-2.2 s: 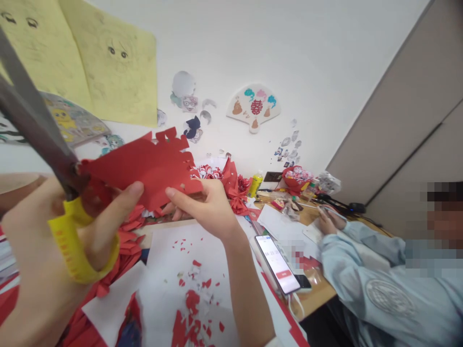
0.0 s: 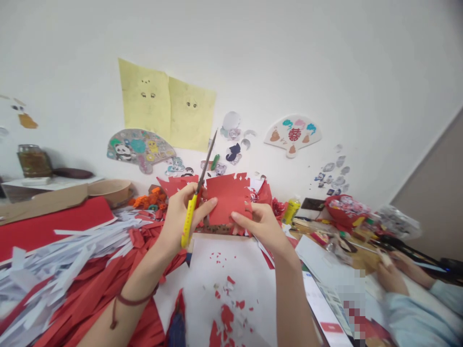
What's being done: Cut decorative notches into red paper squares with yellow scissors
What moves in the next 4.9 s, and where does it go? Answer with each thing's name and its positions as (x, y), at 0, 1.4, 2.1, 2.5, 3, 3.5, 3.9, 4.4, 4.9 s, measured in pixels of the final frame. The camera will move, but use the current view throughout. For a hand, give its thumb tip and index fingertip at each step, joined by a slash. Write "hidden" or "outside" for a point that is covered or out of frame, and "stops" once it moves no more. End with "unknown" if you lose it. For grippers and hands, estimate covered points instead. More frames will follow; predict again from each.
yellow-handled scissors: (198, 191) (208, 194) (201, 198) (203, 199) (204, 198) (209, 202) (209, 202) (209, 202) (212, 200)
notched red paper square: (227, 199) (237, 204) (262, 181) (254, 173) (259, 173) (248, 182) (246, 181) (247, 182) (251, 178)
left hand: (218, 199)/(206, 200) (228, 209)/(215, 207) (206, 212)/(203, 204) (209, 206)/(202, 204) (210, 205)/(202, 201) (215, 209)/(207, 204) (214, 211)/(203, 207) (213, 211)/(203, 208) (216, 208)/(205, 207)
right hand: (233, 215)/(232, 221) (239, 223)/(238, 226) (249, 197)/(248, 199) (241, 192)/(239, 192) (246, 188)/(244, 187) (234, 197)/(233, 195) (234, 198)/(234, 195) (234, 199)/(234, 197) (236, 194)/(239, 199)

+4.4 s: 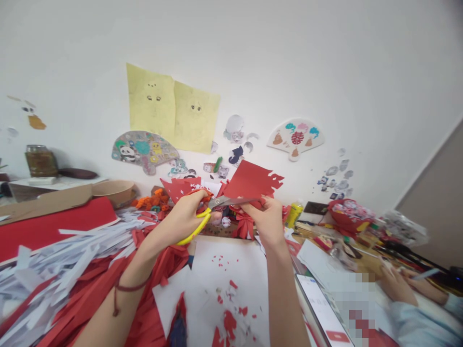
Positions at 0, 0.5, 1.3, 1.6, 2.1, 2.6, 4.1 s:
yellow-handled scissors: (214, 203) (216, 201) (225, 202) (225, 201) (218, 207) (217, 211) (210, 209)
notched red paper square: (252, 184) (257, 180) (263, 180) (263, 178) (256, 188) (253, 194) (245, 193)
left hand: (218, 213)/(208, 209) (221, 210)/(210, 209) (233, 211)/(221, 214) (232, 209)/(220, 212) (219, 215)/(206, 211) (215, 219)/(204, 215) (209, 220)/(196, 214)
right hand: (240, 201)/(239, 199) (242, 195)/(244, 201) (244, 192)/(246, 192) (246, 191)/(246, 193) (250, 209)/(250, 208) (250, 217)/(250, 214) (242, 216)/(239, 211)

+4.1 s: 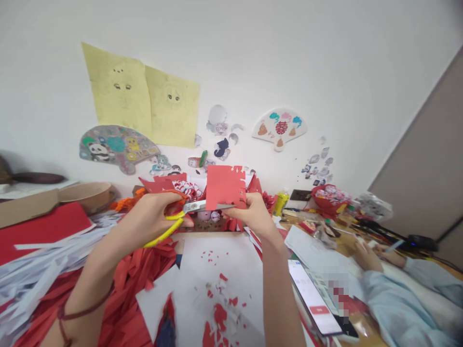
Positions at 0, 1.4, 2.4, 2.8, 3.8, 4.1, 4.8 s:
yellow-handled scissors: (190, 207) (197, 204) (196, 199) (192, 197) (200, 200) stops
notched red paper square: (226, 188) (235, 179) (233, 170) (240, 171) (231, 167) stops
left hand: (189, 219)/(174, 214) (198, 216)/(177, 215) (197, 210)/(187, 209) (196, 210)/(188, 199) (205, 211)/(196, 203) (205, 210)/(196, 202) (206, 209)/(199, 201)
right hand: (224, 211)/(221, 207) (227, 200)/(228, 199) (224, 191)/(225, 184) (234, 186)/(235, 182) (224, 191)/(226, 185) stops

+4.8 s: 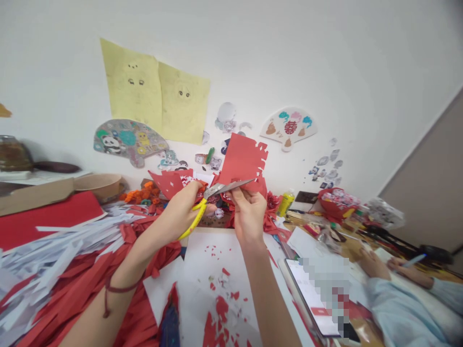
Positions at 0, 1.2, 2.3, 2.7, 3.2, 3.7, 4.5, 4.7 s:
notched red paper square: (242, 162) (249, 162) (250, 165) (246, 166) (251, 161) (258, 171) (255, 168) (255, 168)
left hand: (214, 203)/(208, 195) (214, 203)/(205, 200) (202, 205)/(196, 201) (200, 206)/(197, 201) (212, 204)/(200, 201) (217, 205)/(201, 204) (210, 204)/(197, 203) (209, 204)/(196, 203)
right hand: (234, 185)/(236, 180) (236, 183)/(238, 181) (238, 187)/(238, 188) (238, 190)/(239, 186) (238, 185)/(238, 188) (237, 185)/(237, 192) stops

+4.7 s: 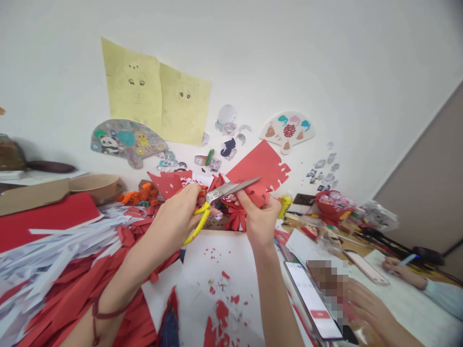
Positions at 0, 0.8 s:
yellow-handled scissors: (211, 197) (200, 206)
notched red paper square: (258, 172) (252, 212)
left hand: (211, 207)/(198, 206) (203, 216)/(189, 218)
right hand: (240, 190)/(238, 195) (247, 223)/(245, 225)

